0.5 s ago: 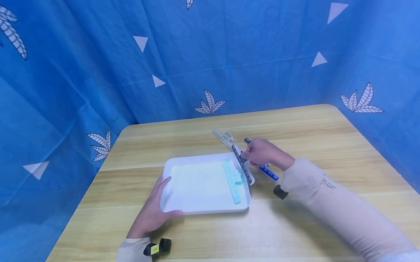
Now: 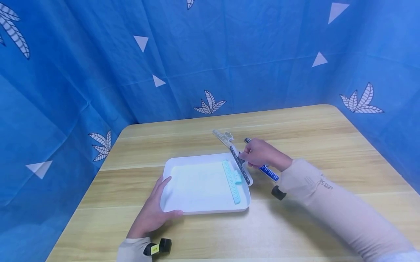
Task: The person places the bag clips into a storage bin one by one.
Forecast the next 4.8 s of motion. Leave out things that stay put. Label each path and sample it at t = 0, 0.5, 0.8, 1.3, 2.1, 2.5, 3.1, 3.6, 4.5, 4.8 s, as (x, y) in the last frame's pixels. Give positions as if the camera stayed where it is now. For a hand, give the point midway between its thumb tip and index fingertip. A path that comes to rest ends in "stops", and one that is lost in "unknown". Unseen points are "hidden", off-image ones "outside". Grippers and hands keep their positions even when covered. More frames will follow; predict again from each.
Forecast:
black bag clip: (240, 164) (238, 166) (236, 168) (233, 169) (230, 172) (228, 174) (223, 180) (222, 181) (220, 182) (218, 183)
right hand: (240, 160) (237, 161) (235, 163) (233, 165) (230, 167) (227, 169) (223, 170) (222, 170) (225, 179) (223, 180)

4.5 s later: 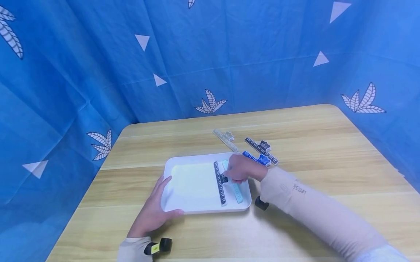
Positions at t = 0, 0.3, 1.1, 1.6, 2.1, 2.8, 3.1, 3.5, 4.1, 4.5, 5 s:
right hand: (226, 179) (224, 180) (227, 174) (236, 165) (247, 161) (258, 157) (260, 158) (261, 159) (263, 159) stops

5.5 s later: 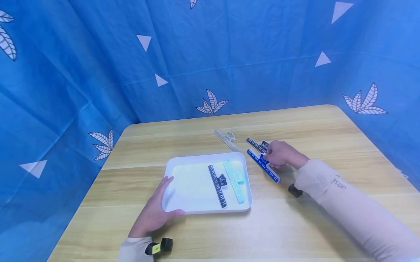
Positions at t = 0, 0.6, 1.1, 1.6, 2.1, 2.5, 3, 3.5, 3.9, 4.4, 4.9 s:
dark blue bag clip: (264, 165) (267, 164) (267, 163) (264, 162) (263, 161) (263, 160) (264, 158) (262, 159) (260, 159) stops
right hand: (264, 160) (266, 159) (267, 158) (266, 158) (264, 157) (264, 155) (264, 153) (262, 154) (260, 155) stops

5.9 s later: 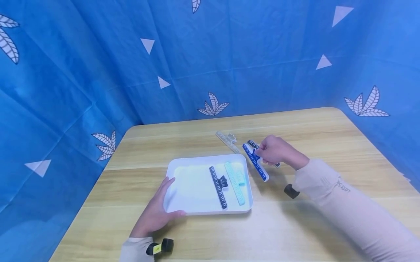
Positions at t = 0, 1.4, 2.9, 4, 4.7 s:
dark blue bag clip: (255, 161) (248, 165) (243, 163) (238, 166) (235, 167)
right hand: (256, 156) (249, 160) (242, 158) (237, 161) (234, 161)

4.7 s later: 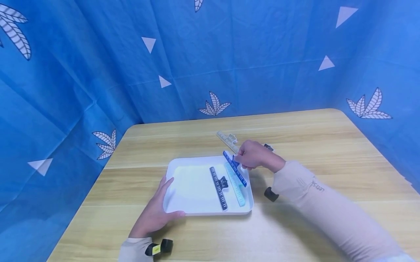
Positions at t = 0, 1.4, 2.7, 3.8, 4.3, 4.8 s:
dark blue bag clip: (236, 168) (230, 170) (222, 174) (217, 176) (213, 178) (212, 180)
right hand: (234, 162) (228, 164) (221, 169) (215, 171) (212, 173) (209, 175)

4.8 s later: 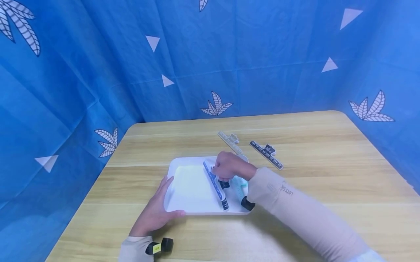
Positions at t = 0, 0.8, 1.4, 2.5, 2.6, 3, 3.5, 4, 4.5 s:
dark blue bag clip: (213, 180) (209, 183) (205, 187) stops
right hand: (211, 175) (207, 179) (205, 179) (217, 171) (219, 170) (226, 165) (234, 160) (242, 159) (251, 155)

